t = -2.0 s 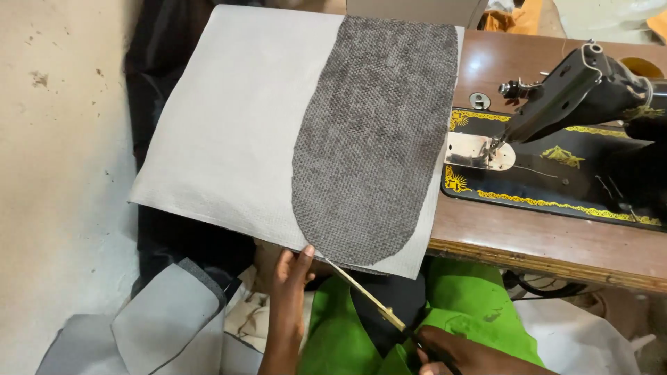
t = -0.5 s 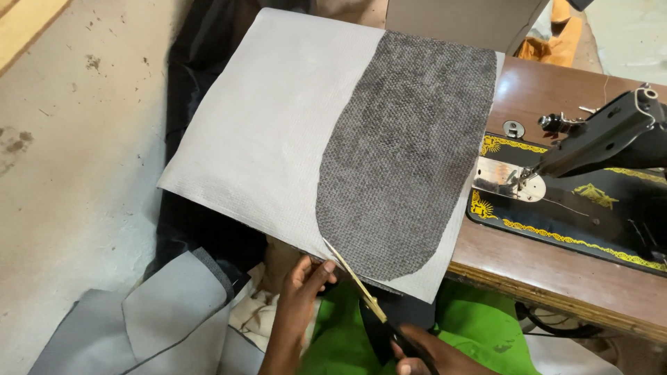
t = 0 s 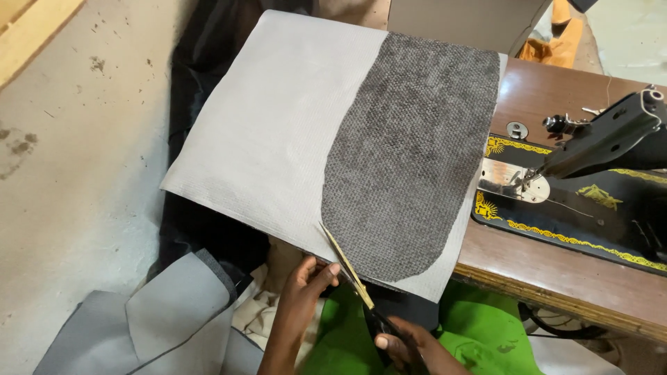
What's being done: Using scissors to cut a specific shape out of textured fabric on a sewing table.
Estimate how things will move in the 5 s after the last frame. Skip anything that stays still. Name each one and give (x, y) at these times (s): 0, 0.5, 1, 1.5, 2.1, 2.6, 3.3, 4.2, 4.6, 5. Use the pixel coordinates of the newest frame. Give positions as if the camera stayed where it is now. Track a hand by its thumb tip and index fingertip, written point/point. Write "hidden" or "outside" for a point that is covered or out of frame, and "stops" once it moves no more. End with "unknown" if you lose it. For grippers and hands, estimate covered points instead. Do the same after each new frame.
gold-bladed scissors with black handles: (365, 297) (355, 297) (347, 285) (347, 287) (343, 277) (344, 271) (335, 261) (328, 226) (326, 229) (329, 193)
left hand: (336, 264)/(331, 278) (312, 245)/(313, 244) (310, 246)/(313, 244) (313, 246)/(311, 240) (317, 248)/(315, 250) (317, 249)/(316, 244) (315, 250)/(317, 252) (313, 252)/(319, 248) (307, 251)/(315, 250) (296, 249)/(309, 238)
right hand: (376, 339)/(379, 342) (366, 348)/(365, 348) (360, 329)/(353, 342) (350, 314)/(353, 343) (343, 304)/(344, 326) (347, 300)/(346, 323) (336, 283)/(323, 308) (332, 234)/(319, 270) (322, 235)/(313, 272) (329, 199)/(315, 239)

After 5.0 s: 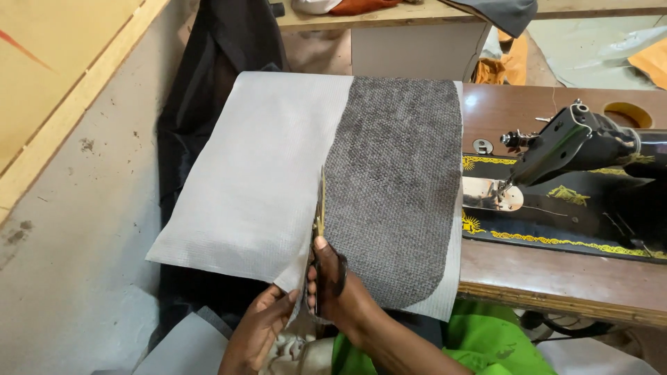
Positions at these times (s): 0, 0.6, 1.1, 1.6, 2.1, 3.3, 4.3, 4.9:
gold-bladed scissors with black handles: (320, 231) (320, 216) (321, 213) (321, 193) (319, 194) (330, 165) (328, 147) (333, 138)
left hand: (296, 290)/(308, 276) (281, 290)/(292, 275) (286, 293)/(294, 280) (284, 295)/(298, 286) (288, 298)/(299, 288) (305, 297)/(306, 294) (312, 299)/(309, 296) (313, 302)/(314, 297)
right hand: (320, 237)/(313, 278) (316, 221)/(305, 262) (312, 218)/(308, 250) (311, 194)/(305, 229) (312, 196)/(301, 227) (324, 156)/(310, 193) (317, 134)/(316, 169) (326, 123)/(319, 157)

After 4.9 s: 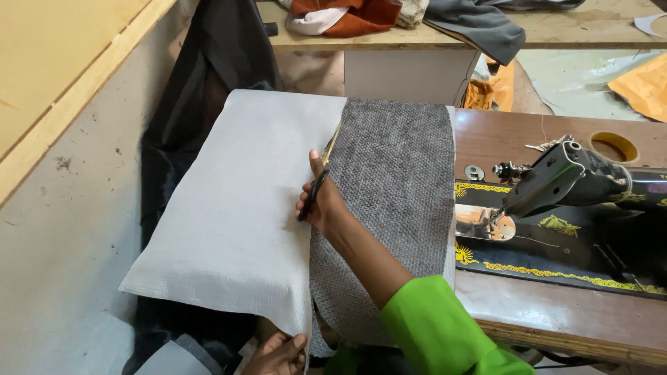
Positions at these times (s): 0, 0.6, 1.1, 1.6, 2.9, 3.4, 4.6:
gold-bladed scissors with black handles: (323, 167) (327, 159) (333, 142) (337, 121) (371, 158) (370, 143) (298, 184)
dark gray textured fabric piece: (389, 208) (389, 208) (389, 208) (389, 208) (389, 208) (376, 209) (327, 190)
light gray fabric sheet: (244, 204) (243, 205) (242, 204) (246, 208) (245, 210) (251, 208) (218, 252)
left hand: (299, 334)/(301, 328) (303, 333)/(301, 328) (304, 337)/(305, 330) (304, 339)/(307, 331) (281, 341)/(281, 363) (274, 145)/(259, 137) (224, 263)/(183, 250)
right hand: (315, 152)/(308, 186) (316, 152)/(314, 176) (323, 132)/(323, 159) (329, 106)/(325, 142) (362, 171)/(374, 196) (366, 186)/(389, 166) (323, 215)/(323, 179)

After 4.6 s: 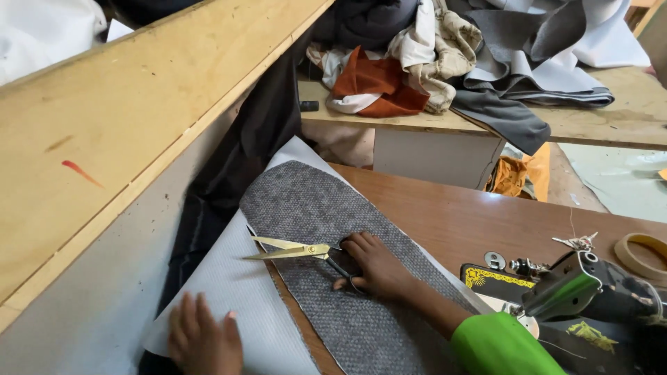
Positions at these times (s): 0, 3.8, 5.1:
gold-bladed scissors with black handles: (316, 251) outside outside
dark gray textured fabric piece: (339, 266) (368, 307) (353, 310)
light gray fabric sheet: (231, 307) (192, 353) (192, 353)
left hand: (235, 318)/(201, 299) (461, 326)/(431, 286) (450, 347)/(431, 305)
right hand: (334, 286)/(340, 248) outside outside

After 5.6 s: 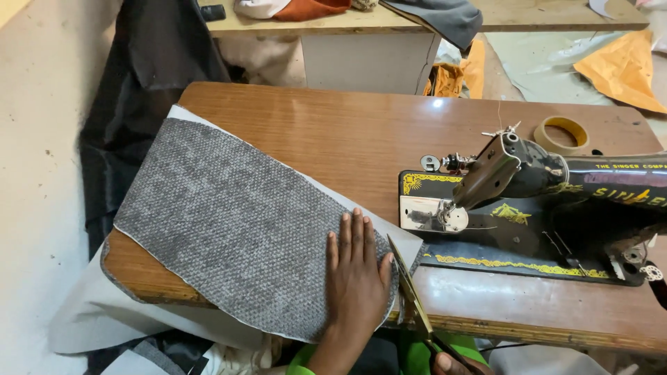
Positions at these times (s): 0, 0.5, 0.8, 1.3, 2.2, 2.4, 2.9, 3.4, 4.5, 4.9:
gold-bladed scissors with black handles: (424, 309) (431, 302) (426, 295) (435, 294) (426, 268) (428, 268) (410, 251) (408, 253) (388, 235) (388, 233)
left hand: (392, 253)/(367, 217) (393, 253)/(368, 218) (393, 253)/(367, 217) (394, 255)/(366, 218) (390, 252)/(355, 218) (391, 252)/(355, 218) (383, 254)/(354, 216) (383, 254)/(353, 218) (386, 247)/(356, 213) (310, 197)/(297, 183)

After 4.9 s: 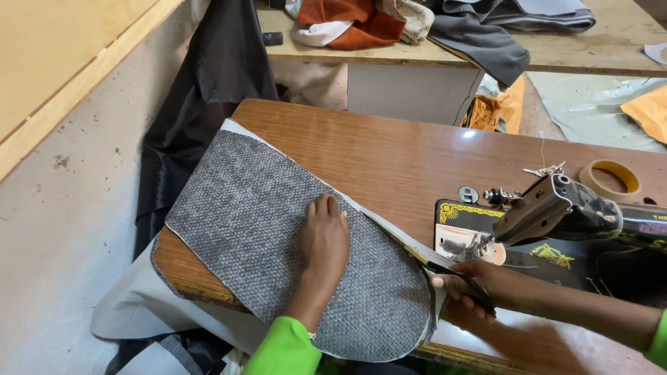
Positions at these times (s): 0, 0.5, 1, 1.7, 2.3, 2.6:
gold-bladed scissors with black handles: (420, 258) (403, 239) (392, 232) (391, 230) (378, 222) (376, 221)
left hand: (345, 214)/(334, 199) (340, 210)/(324, 191) stops
right hand: (431, 278)/(456, 294) (414, 256)/(434, 273) (399, 251)/(424, 269) (394, 251)/(422, 264) (381, 240)/(406, 255) (382, 242)/(407, 255)

